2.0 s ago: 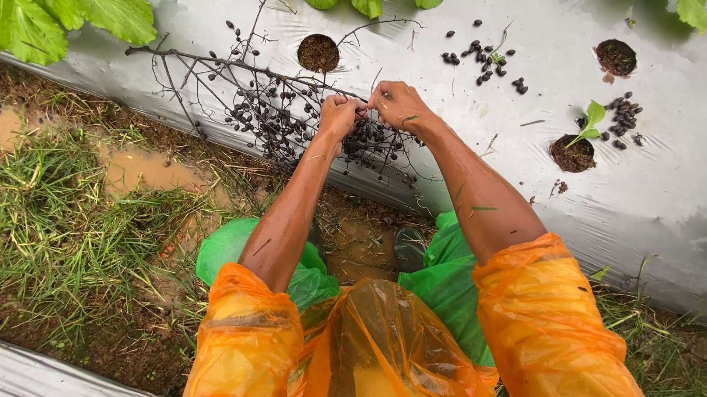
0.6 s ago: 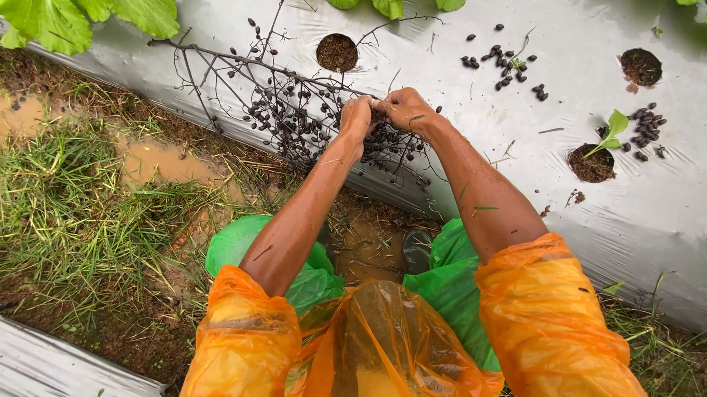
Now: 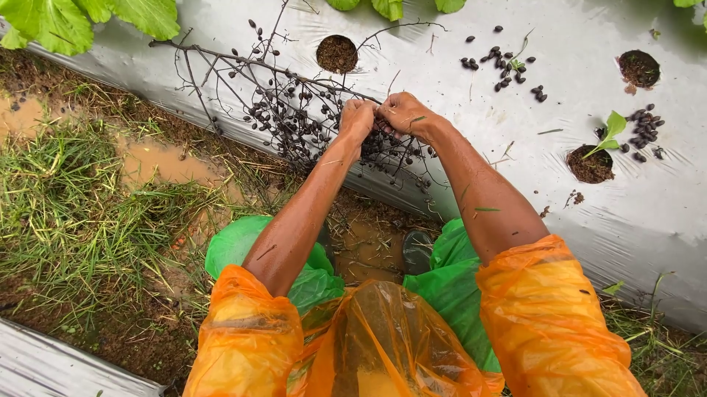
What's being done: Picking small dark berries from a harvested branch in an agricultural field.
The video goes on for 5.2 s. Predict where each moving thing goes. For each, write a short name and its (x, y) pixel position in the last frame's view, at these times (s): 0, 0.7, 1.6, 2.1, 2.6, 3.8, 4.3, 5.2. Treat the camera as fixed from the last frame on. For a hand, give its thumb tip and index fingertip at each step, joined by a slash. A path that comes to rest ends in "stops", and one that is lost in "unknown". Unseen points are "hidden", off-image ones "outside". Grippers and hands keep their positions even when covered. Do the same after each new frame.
left hand: (376, 111)/(372, 112) (369, 108)/(371, 105) (373, 102)/(378, 99) (377, 102)/(375, 99) (383, 99)/(379, 103) (384, 100)/(375, 99) (384, 104)/(374, 108) (387, 107)/(371, 108)
right hand: (382, 110)/(379, 120) (397, 97)/(386, 103) (373, 92)/(395, 107) (372, 96)/(387, 114) (381, 100)/(390, 112) (388, 97)/(383, 117) (387, 100)/(386, 120) (386, 113)/(388, 129)

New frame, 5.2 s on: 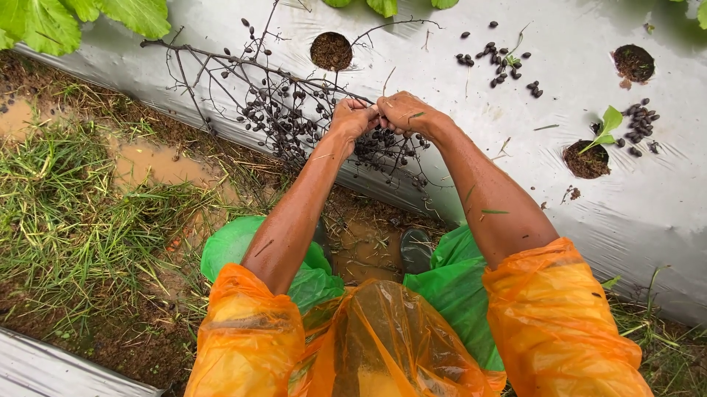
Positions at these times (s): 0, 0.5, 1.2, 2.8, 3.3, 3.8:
branch with dark berries: (299, 111) (299, 111) (299, 111) (311, 102) (312, 100) (311, 106)

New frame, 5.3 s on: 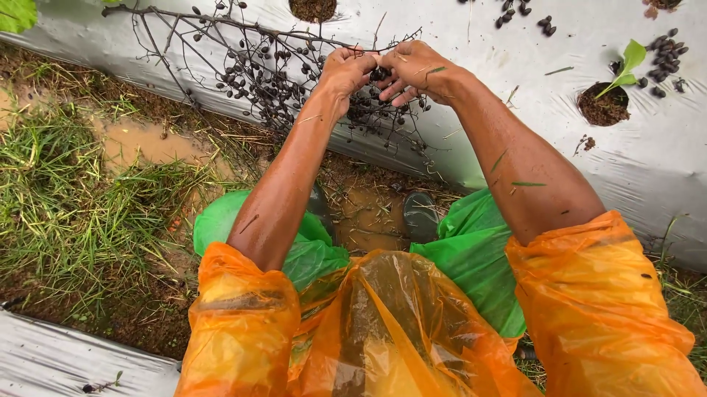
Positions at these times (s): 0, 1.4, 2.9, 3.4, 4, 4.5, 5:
left hand: (378, 58)/(361, 57) (378, 44)/(363, 47) (376, 46)/(359, 47) (379, 47)/(361, 47) (376, 42)/(363, 49) (374, 46)/(359, 48) (376, 50)/(359, 49)
right hand: (377, 60)/(381, 65) (382, 44)/(383, 52) (385, 49)/(380, 56) (372, 43)/(384, 53) (377, 50)/(382, 55) (385, 50)/(381, 56) (389, 53)/(384, 62)

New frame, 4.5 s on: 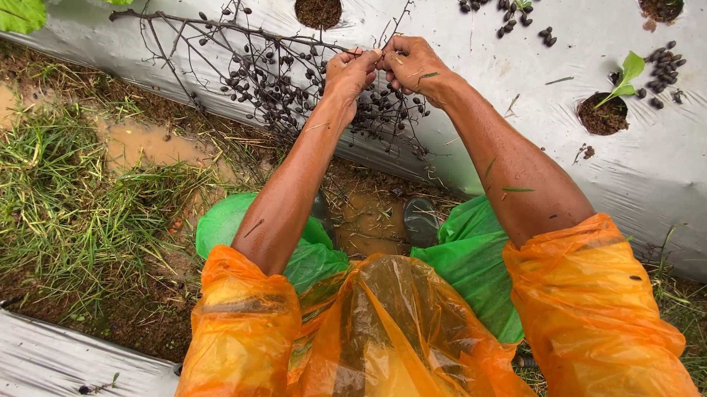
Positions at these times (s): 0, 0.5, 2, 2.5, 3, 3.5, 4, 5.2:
left hand: (378, 53)/(363, 55) (380, 57)/(363, 56) (374, 64)/(358, 59) (372, 63)/(356, 58) (374, 63)/(355, 59) (374, 59)/(358, 57) (375, 61)/(352, 56) (373, 55)/(341, 56)
right hand: (389, 57)/(385, 63) (392, 60)/(387, 69) (382, 71)/(374, 81) (382, 80)/(369, 79) (385, 70)/(374, 82) (395, 75)/(371, 81) (392, 77)/(370, 81) (382, 70)/(383, 77)

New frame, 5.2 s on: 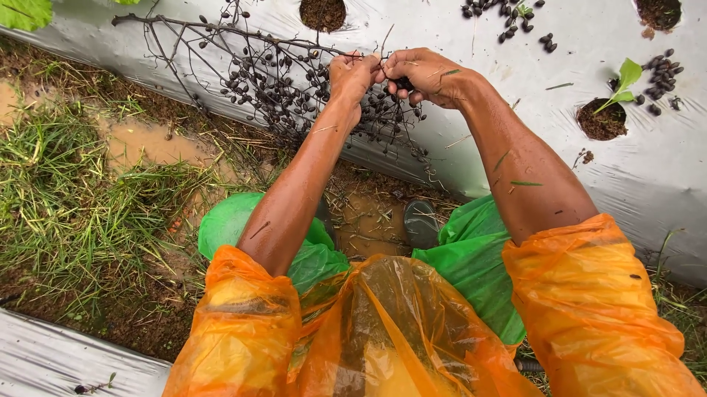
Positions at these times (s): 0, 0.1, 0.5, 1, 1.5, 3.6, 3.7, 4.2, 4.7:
branch with dark berries: (293, 81) (292, 81) (292, 81) (292, 80) (291, 79) (294, 75) (295, 76) (290, 86) (258, 83)
handful of dark berries: (404, 84) (404, 84) (407, 82) (405, 87) (415, 79) hidden hidden outside outside
left hand: (377, 57)/(345, 58) (377, 58)/(347, 58) (378, 58)/(349, 57) (375, 60)/(348, 58) (373, 61)/(356, 61) (382, 76)/(356, 73) (383, 71)/(357, 70) (387, 61)/(386, 59) outside
right hand: (386, 72)/(387, 79) (387, 72)/(387, 78) (395, 73)/(387, 77) (390, 76)/(384, 86) (396, 66)/(397, 75) (473, 10)/(464, 7) (476, 17)/(467, 15) (448, 75)/(442, 68) (454, 43)/(455, 19)

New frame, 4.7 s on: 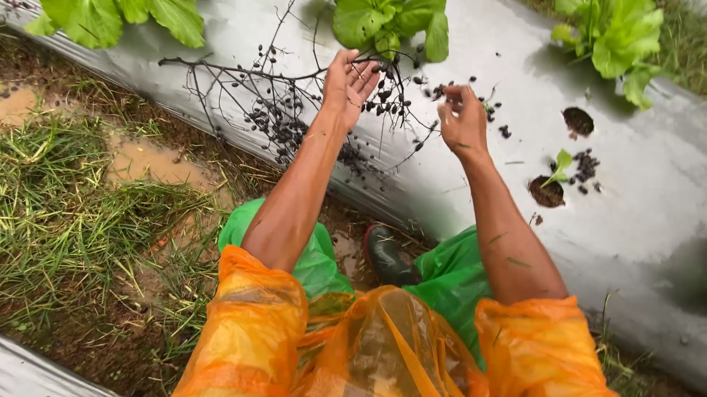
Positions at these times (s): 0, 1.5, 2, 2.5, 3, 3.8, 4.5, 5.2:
left hand: (358, 53)/(364, 54) (362, 71)/(360, 80) stops
right hand: (444, 105)/(445, 92) (410, 96)/(399, 90) (404, 98)/(403, 102) (407, 102)/(401, 107) (412, 107)/(403, 114) (413, 103)/(405, 108) (415, 104)/(409, 110) (415, 95)/(418, 96)

